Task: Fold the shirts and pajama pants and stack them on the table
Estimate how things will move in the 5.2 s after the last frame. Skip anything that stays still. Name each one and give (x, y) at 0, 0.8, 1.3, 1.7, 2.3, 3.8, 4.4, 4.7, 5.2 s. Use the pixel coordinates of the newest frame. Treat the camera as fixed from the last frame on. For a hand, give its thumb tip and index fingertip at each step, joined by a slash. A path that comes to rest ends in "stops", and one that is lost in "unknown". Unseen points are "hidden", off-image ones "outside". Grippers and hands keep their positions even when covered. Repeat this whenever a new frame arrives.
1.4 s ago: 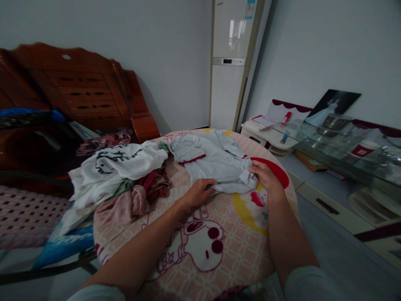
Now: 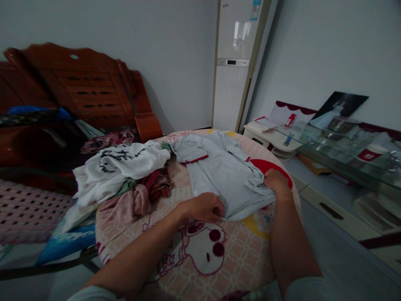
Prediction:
gray T-shirt with red sleeve trim: (222, 173) (219, 171) (220, 172) (221, 173) (221, 171) (216, 173) (209, 174) stops
left hand: (221, 221)/(222, 222) (231, 221)/(233, 222) (229, 229)/(235, 232) (204, 189)/(216, 191) (196, 189)/(191, 194) (186, 152)/(175, 142) (196, 194)/(197, 180) (195, 227)/(209, 198) (250, 220)/(249, 214)
right hand: (266, 179)/(263, 179) (233, 180)/(233, 182) (230, 180)/(229, 182) (230, 179)/(229, 182) (201, 197)/(200, 195) (183, 215)/(185, 217) (213, 189)/(212, 190) (221, 229)/(215, 229) (243, 181)/(240, 180)

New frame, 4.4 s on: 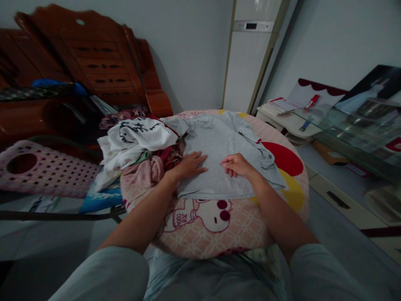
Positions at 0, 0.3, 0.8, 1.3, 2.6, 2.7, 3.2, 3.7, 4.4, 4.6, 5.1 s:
left hand: (205, 171)/(207, 158) (204, 197)/(217, 174) (255, 196)/(255, 191) (253, 189)/(252, 192) (247, 183)/(255, 178) stops
right hand: (222, 167)/(220, 167) (228, 200)/(222, 201) (252, 162)/(249, 161) (272, 164)/(265, 161) (250, 145)/(244, 144) (252, 141)/(246, 138) (244, 135)/(252, 135) (253, 127)/(253, 126) (251, 130)/(254, 127) (254, 132)/(252, 129) (270, 165)/(268, 165)

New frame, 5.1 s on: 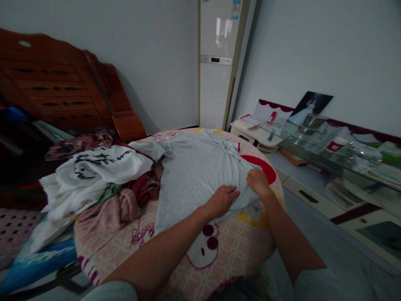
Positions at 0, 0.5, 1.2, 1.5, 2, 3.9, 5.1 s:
gray T-shirt with red sleeve trim: (199, 173) (201, 174) (201, 174) (203, 173) (208, 175) (208, 177) (220, 171)
left hand: (233, 200)/(240, 194) (240, 212)/(240, 210) (238, 208)/(238, 210) (238, 207)/(240, 206) (166, 174)/(166, 172) (161, 172)/(167, 168) (192, 143)/(189, 137)
right hand: (250, 177)/(248, 177) (256, 175)/(262, 173) (260, 173)/(260, 169) (244, 180)/(247, 183) (218, 195)/(223, 197) (165, 226)/(162, 228) (211, 206)/(202, 207)

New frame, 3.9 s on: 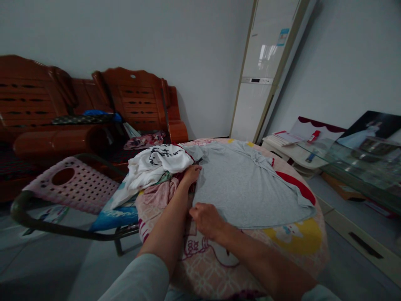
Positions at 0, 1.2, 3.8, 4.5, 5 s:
gray T-shirt with red sleeve trim: (238, 184) (250, 181) (237, 183) stops
left hand: (198, 171)/(202, 169) (225, 150)/(224, 145) unknown
right hand: (197, 216)/(194, 218) (238, 210)/(230, 210) (197, 230)/(190, 228) (225, 209)/(221, 205) (219, 213)/(216, 202)

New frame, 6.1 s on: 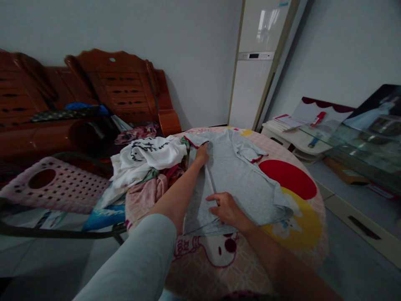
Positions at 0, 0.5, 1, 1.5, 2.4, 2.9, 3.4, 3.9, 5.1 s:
gray T-shirt with red sleeve trim: (229, 176) (229, 176) (231, 174) (230, 175) (228, 177) (226, 176) (227, 178) (233, 179) (228, 186)
left hand: (205, 154)/(209, 144) (213, 156)/(216, 147) (218, 156)/(214, 152) (219, 154)/(216, 151) unknown
right hand: (210, 210)/(205, 199) (212, 220)/(206, 201) (210, 214)/(205, 203) (213, 216)/(204, 205) (214, 210)/(210, 199) (217, 213)/(211, 198) (216, 220)/(209, 198) (215, 220)/(207, 212) (280, 182)/(276, 182)

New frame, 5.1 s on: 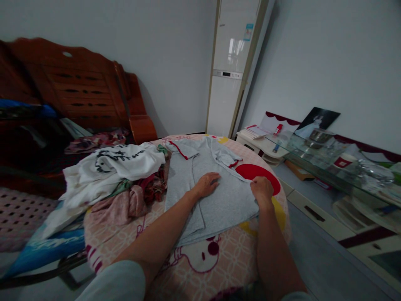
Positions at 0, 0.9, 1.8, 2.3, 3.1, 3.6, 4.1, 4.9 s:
gray T-shirt with red sleeve trim: (209, 192) (204, 193) (202, 182) (203, 181) (204, 182) (207, 189) stops
left hand: (218, 183)/(221, 178) (228, 188)/(231, 187) (228, 192)/(229, 195) (220, 197)/(221, 201) (218, 198)/(218, 201) (205, 172)/(207, 172) (203, 163)/(203, 156) (201, 160)/(202, 154)
right hand: (253, 184)/(250, 184) (229, 173)/(226, 173) (215, 147)/(214, 150) (216, 151)/(214, 150) (210, 145)/(208, 145) (227, 167)/(225, 169) (221, 158)/(219, 160) (218, 154)/(218, 155)

